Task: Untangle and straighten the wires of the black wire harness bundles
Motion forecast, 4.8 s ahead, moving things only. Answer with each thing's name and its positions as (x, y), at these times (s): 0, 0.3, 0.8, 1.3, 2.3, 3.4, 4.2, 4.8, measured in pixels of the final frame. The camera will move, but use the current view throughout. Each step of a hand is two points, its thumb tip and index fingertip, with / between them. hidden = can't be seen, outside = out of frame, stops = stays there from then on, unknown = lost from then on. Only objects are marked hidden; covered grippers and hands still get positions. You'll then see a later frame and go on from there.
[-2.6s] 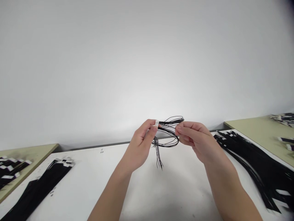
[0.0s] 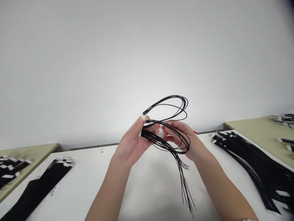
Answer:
looped black wire harness with white connectors: (167, 128) (171, 128) (172, 130) (174, 131) (172, 129) (166, 136) (168, 137) (169, 138)
left hand: (144, 119)/(149, 121) (148, 121)/(153, 127) (150, 122)/(156, 128) (152, 123)/(160, 128) (150, 121)/(156, 124) (152, 123)/(153, 131) (157, 126)/(160, 135) (159, 127)/(161, 138)
right hand: (165, 127)/(163, 130) (160, 131)/(161, 132) (160, 140)/(157, 139) (163, 136)/(158, 132) (169, 137)/(166, 135) (184, 132)/(183, 139) (179, 130)/(185, 145) (172, 131)/(167, 133)

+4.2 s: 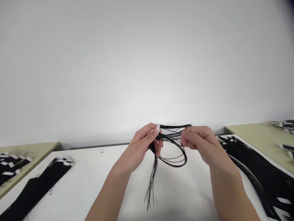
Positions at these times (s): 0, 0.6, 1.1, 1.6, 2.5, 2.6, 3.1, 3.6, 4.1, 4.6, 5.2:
looped black wire harness with white connectors: (169, 140) (170, 141) (170, 136) (169, 129) (171, 131) (171, 131) (170, 133) (169, 135) stops
left hand: (159, 128)/(161, 137) (161, 130)/(163, 141) (157, 125)/(159, 132) (148, 120)/(153, 122) (152, 122)/(156, 124) (152, 122)/(156, 124) (152, 122)/(156, 125) (155, 123)/(157, 128) (155, 124)/(157, 131) stops
right hand: (181, 133)/(187, 148) (173, 133)/(169, 136) (179, 130)/(180, 123) (167, 135)/(169, 139) (163, 136)/(156, 135) (164, 136)/(159, 136) (210, 117)/(206, 115) (192, 133)/(191, 129) (180, 134)/(176, 136) (180, 134)/(177, 135) (182, 131)/(180, 133)

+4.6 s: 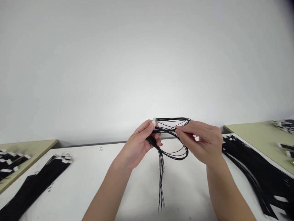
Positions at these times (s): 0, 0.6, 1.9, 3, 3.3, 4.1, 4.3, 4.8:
looped black wire harness with white connectors: (168, 134) (168, 135) (167, 132) (168, 134) (167, 134) (169, 129) (170, 129) (175, 131)
left hand: (155, 122)/(158, 129) (156, 123)/(158, 131) (157, 126)/(161, 131) (161, 127)/(160, 138) (159, 125)/(160, 134) (149, 119)/(154, 122) (149, 120)/(156, 124) (149, 123)/(158, 130)
right hand: (180, 132)/(177, 134) (182, 130)/(180, 132) (181, 128)/(181, 138) (175, 129)/(174, 134) (175, 129)/(174, 129) (169, 129)/(177, 126) (165, 132)/(164, 135) (163, 138)/(158, 138)

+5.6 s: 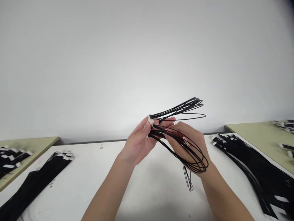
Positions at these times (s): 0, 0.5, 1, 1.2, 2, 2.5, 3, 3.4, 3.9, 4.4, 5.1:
looped black wire harness with white connectors: (175, 131) (171, 131) (169, 134) (169, 137) (168, 137) (168, 137) (168, 137) (168, 136) (165, 135) (166, 136) (164, 131)
left hand: (150, 121)/(159, 126) (149, 120)/(155, 125) (151, 119)/(155, 124) (152, 121)/(156, 127) (154, 121)/(152, 131) (154, 122)/(152, 132) (154, 122)/(153, 131) (155, 122)/(155, 132) (159, 125)/(156, 135) (157, 124)/(155, 134) (149, 117)/(150, 125)
right hand: (168, 135)/(168, 136) (185, 136)/(185, 139) (229, 121)/(211, 124) (226, 120)/(215, 110) (183, 133)/(183, 138) (184, 131)/(185, 137) (184, 132)/(186, 139) (182, 130)/(183, 135) (173, 129)/(172, 133) (172, 128)/(171, 131) (180, 122)/(183, 128)

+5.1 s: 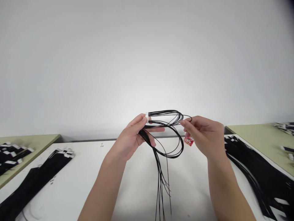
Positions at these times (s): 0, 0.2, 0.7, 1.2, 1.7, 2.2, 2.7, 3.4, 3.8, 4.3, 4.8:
looped black wire harness with white connectors: (164, 131) (163, 130) (162, 123) (164, 128) (165, 133) (165, 133) (165, 132) (166, 133) (165, 132) stops
left hand: (149, 117)/(150, 124) (147, 115)/(149, 121) (143, 113)/(147, 117) (151, 116)/(151, 124) (155, 120)/(155, 129) (155, 120)/(155, 129) (157, 122)/(158, 131) (158, 122)/(155, 133) (156, 120)/(156, 130) (157, 122)/(158, 132) (154, 119)/(152, 129)
right hand: (181, 122)/(183, 128) (178, 127)/(183, 134) (190, 134)/(185, 133) (229, 114)/(220, 108) (180, 130)/(178, 131) (178, 130)/(176, 131) (177, 128)/(178, 135) (178, 126)/(178, 133) (178, 128)/(175, 132) (172, 128)/(169, 131) (174, 128)/(174, 129)

